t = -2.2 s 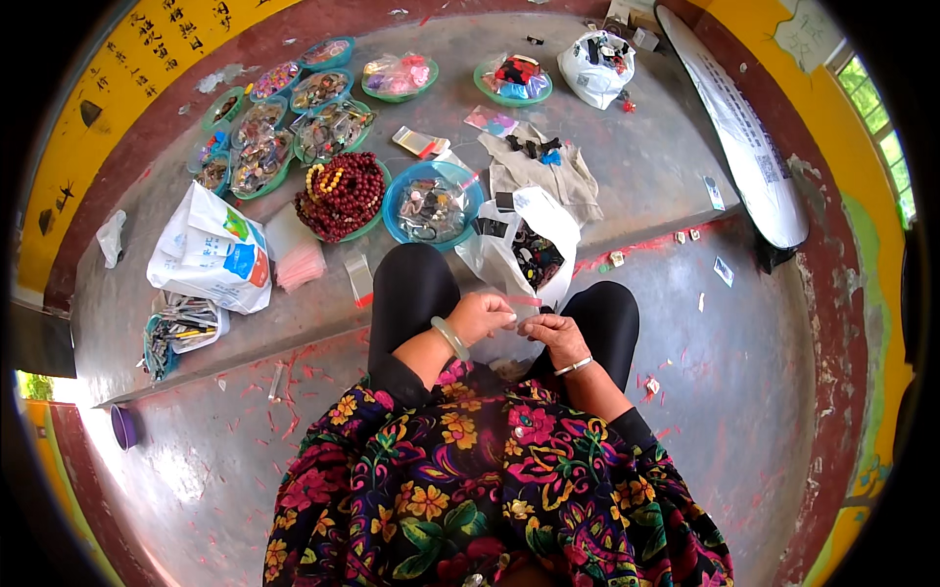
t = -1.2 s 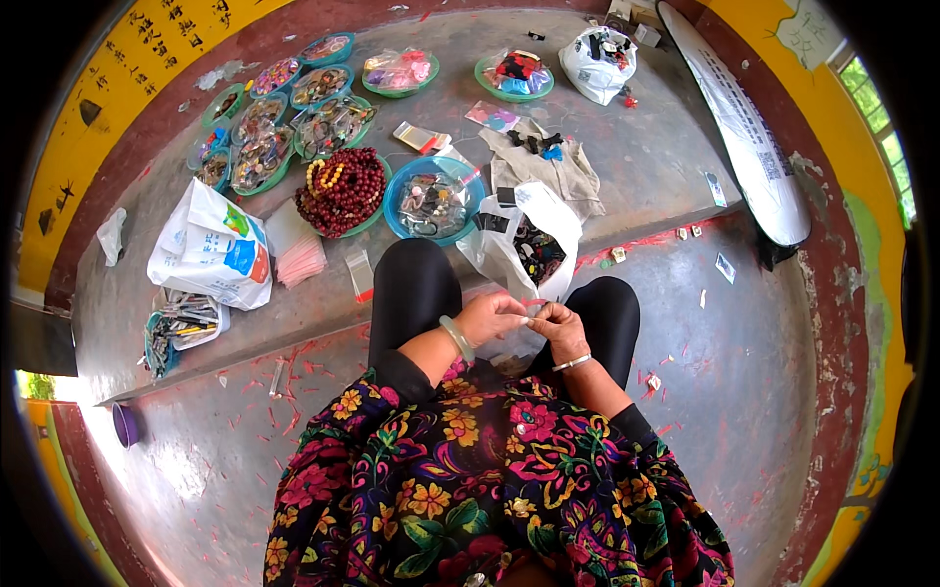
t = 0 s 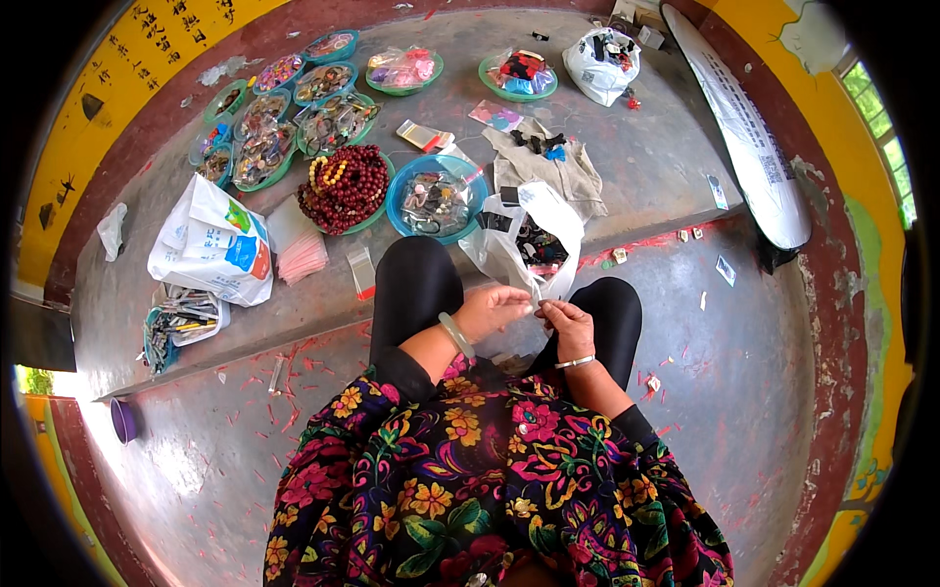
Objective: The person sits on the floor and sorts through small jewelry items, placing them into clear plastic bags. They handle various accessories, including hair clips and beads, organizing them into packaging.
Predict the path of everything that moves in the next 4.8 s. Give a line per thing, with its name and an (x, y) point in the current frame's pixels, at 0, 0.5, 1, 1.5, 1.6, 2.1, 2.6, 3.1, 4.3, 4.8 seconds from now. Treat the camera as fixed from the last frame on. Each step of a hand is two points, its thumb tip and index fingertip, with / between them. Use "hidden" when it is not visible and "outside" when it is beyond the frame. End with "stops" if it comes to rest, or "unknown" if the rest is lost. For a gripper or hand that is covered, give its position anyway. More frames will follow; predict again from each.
small clear plastic bag with red strip: (535, 295) (531, 299) (530, 301) (531, 301) (531, 301) (524, 309) (522, 318) hidden (520, 330) (517, 318)
left hand: (522, 307)/(529, 301) (521, 313)/(523, 315) (526, 319)/(532, 310) (527, 317)/(532, 312) (528, 316)/(532, 312) (518, 297)/(525, 305) (518, 314)/(515, 317) (524, 320)/(522, 319) (512, 332)/(516, 324) (507, 324)/(508, 318)
right hand: (546, 306)/(542, 304) (539, 313)/(535, 313) (536, 317)/(536, 317) (534, 317)/(538, 321) (533, 317)/(538, 321) (524, 328)/(532, 329) (527, 328)/(526, 315) (519, 331)/(519, 325) (524, 336)/(521, 337) (536, 324)/(535, 320)

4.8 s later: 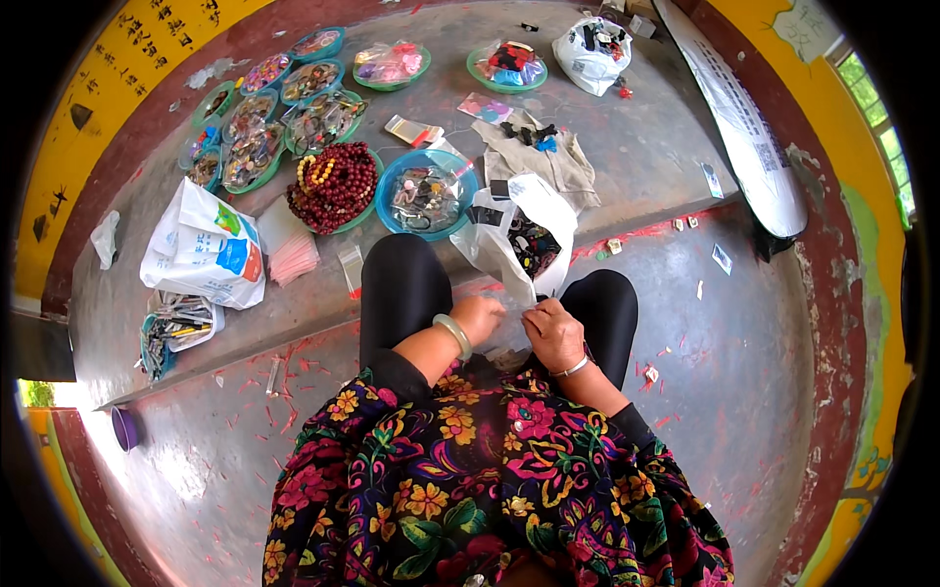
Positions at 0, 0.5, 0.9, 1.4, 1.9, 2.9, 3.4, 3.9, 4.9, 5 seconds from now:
small clear plastic bag with red strip: (511, 313) (515, 323) (517, 321) (512, 324) (521, 308) (493, 287) (497, 290) (498, 291) (501, 290) (507, 291)
left hand: (501, 319)/(502, 313) (509, 326)/(508, 320) (513, 333)/(513, 325) (507, 332)/(508, 325) (515, 321)/(514, 308) (493, 287)/(501, 282) (497, 290)/(501, 287) (500, 290)/(505, 288) (501, 290)/(508, 288) (505, 290)/(513, 289)
right hand: (530, 319)/(529, 314) (523, 326)/(521, 321) (527, 320)/(526, 319) (525, 326)/(518, 322) (544, 306)/(546, 296) (540, 266)/(537, 255) (541, 254)/(538, 240) (534, 225)/(532, 209) (531, 204)/(531, 197) (557, 194)/(559, 189)

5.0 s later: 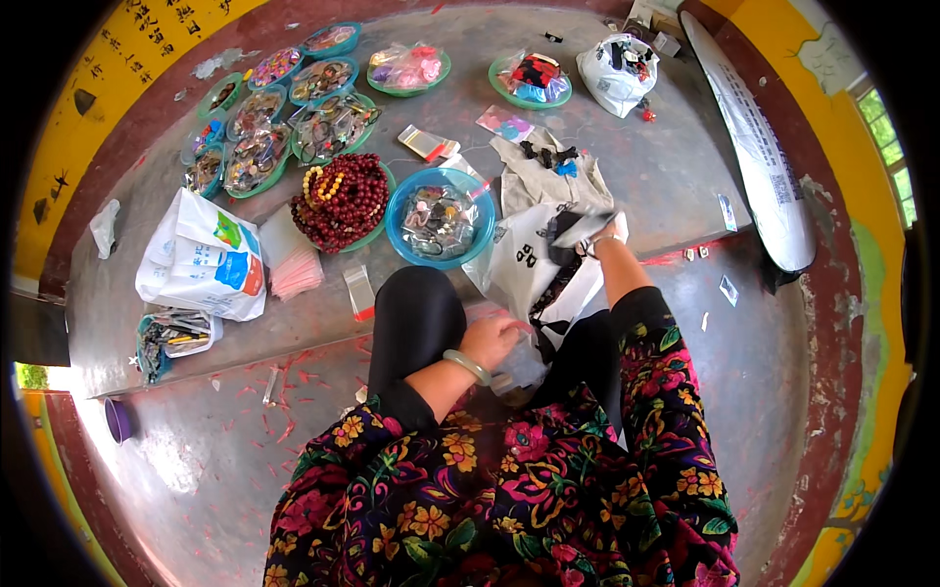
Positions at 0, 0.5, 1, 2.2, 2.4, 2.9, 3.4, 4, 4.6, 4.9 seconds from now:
dark hair tie with blue ornament: hidden (564, 236) (611, 308) (534, 335) (537, 343) (537, 338) (543, 332) (526, 335) stops
left hand: (515, 330)/(522, 328) (515, 334)/(527, 331) (511, 332)/(519, 330) (513, 334)/(525, 326) (519, 343)/(530, 336) (517, 339)/(530, 337) (515, 336)/(527, 333) (511, 333)/(518, 331) (515, 350)/(523, 338) (520, 360)/(531, 346)
right hand: (568, 221)/(570, 216) (564, 246)/(560, 234) (609, 307)/(610, 289) (559, 332)/(556, 312) (553, 324)/(546, 300) (536, 346)/(525, 323) (551, 327)/(543, 320) (522, 337)/(524, 330) (526, 342)/(529, 333) (526, 345)/(531, 336)

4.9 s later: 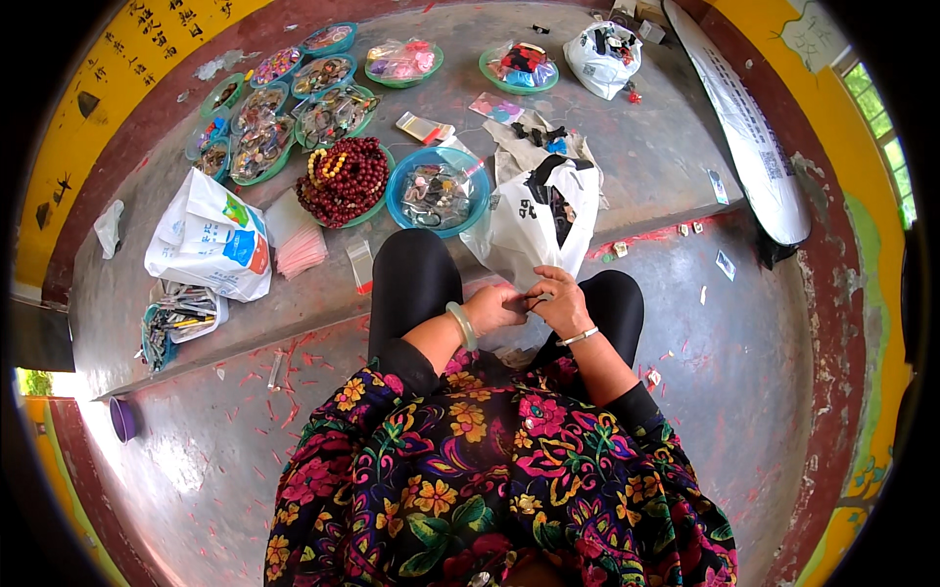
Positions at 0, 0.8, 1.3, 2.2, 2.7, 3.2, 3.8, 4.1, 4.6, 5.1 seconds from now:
left hand: (521, 319)/(531, 307) (523, 311)/(530, 302) (520, 307)/(525, 299) (523, 326)/(528, 320) (524, 323)/(529, 317) (526, 328)/(534, 320) (525, 329)/(539, 316) (524, 320)/(538, 307) (525, 317)/(532, 312) (526, 300)/(531, 303)
right hand: (526, 304)/(531, 295) (530, 316)/(521, 305) (532, 301)/(529, 283) (534, 316)/(531, 286) (535, 311)/(534, 280) (532, 315)/(525, 291) (526, 326)/(517, 324) (527, 313)/(515, 308) (530, 312)/(520, 307) (532, 301)/(522, 300)

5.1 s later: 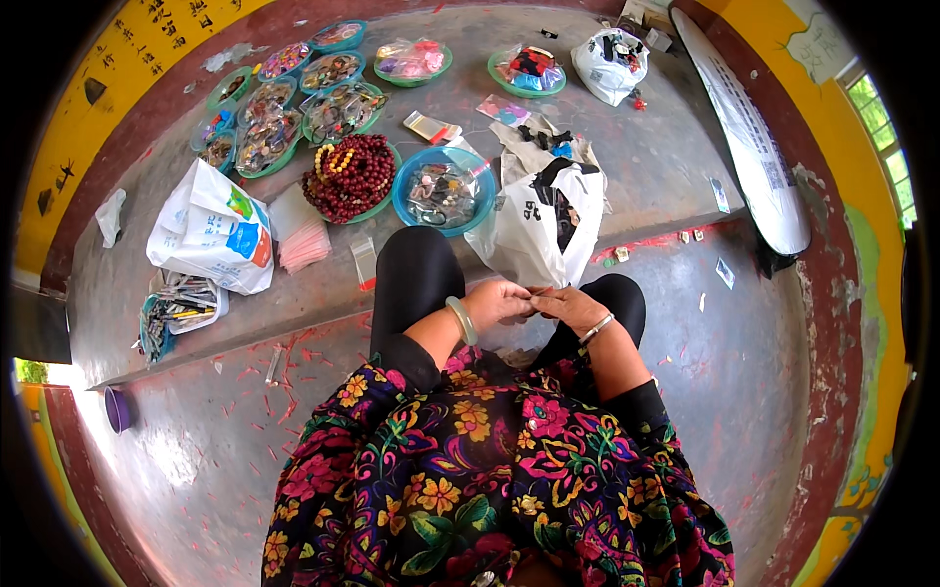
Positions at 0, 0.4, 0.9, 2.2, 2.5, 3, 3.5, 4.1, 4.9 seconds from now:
small clear plastic bag with red strip: (526, 302) (528, 308) (520, 301) (523, 290) (523, 292) (522, 292) (526, 290) (523, 288) (522, 281)
dark hair tie with blue ornament: (532, 304) (535, 307) (530, 295) (527, 287) (526, 290) (524, 294) (527, 293) (524, 291) (519, 288)
left hand: (529, 300)/(534, 303) (524, 307)/(528, 298) (521, 305)/(523, 304) (518, 278)/(530, 279) (517, 276)/(529, 281) (518, 276)/(533, 281) (519, 278)/(533, 281) (522, 287)/(534, 281) (512, 277)/(524, 278)
right hand: (535, 301)/(525, 300) (545, 292)/(536, 295) (538, 303)/(534, 290) (548, 286)/(552, 270) (545, 292)/(543, 276) (539, 293)/(539, 280) (530, 304)/(527, 293) (530, 299)/(526, 296) (534, 280)/(531, 275)

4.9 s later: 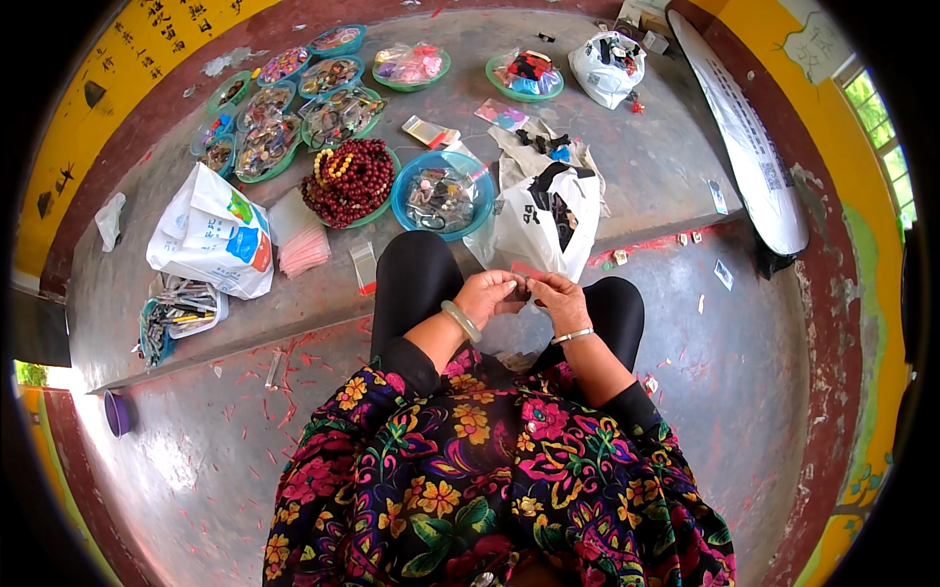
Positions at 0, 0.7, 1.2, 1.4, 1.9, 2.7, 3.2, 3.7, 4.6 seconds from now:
small clear plastic bag with red strip: (521, 285) (524, 290) (524, 292) (524, 294) (515, 295) stops
left hand: (512, 281)/(523, 282) (512, 283)/(520, 283) (512, 281)/(522, 280) (512, 282)/(522, 282) (513, 286)/(520, 285) (516, 310)/(520, 308) (510, 316)/(510, 316) (508, 317)/(509, 318) (515, 307)/(516, 302)
right hand: (533, 283)/(531, 279) (531, 285)/(531, 281) (533, 290)/(533, 286) (536, 288)/(533, 284) (531, 290)/(530, 282) (524, 309)/(527, 310) (518, 314)/(522, 315) (518, 315)/(523, 316) (525, 308)/(528, 303)

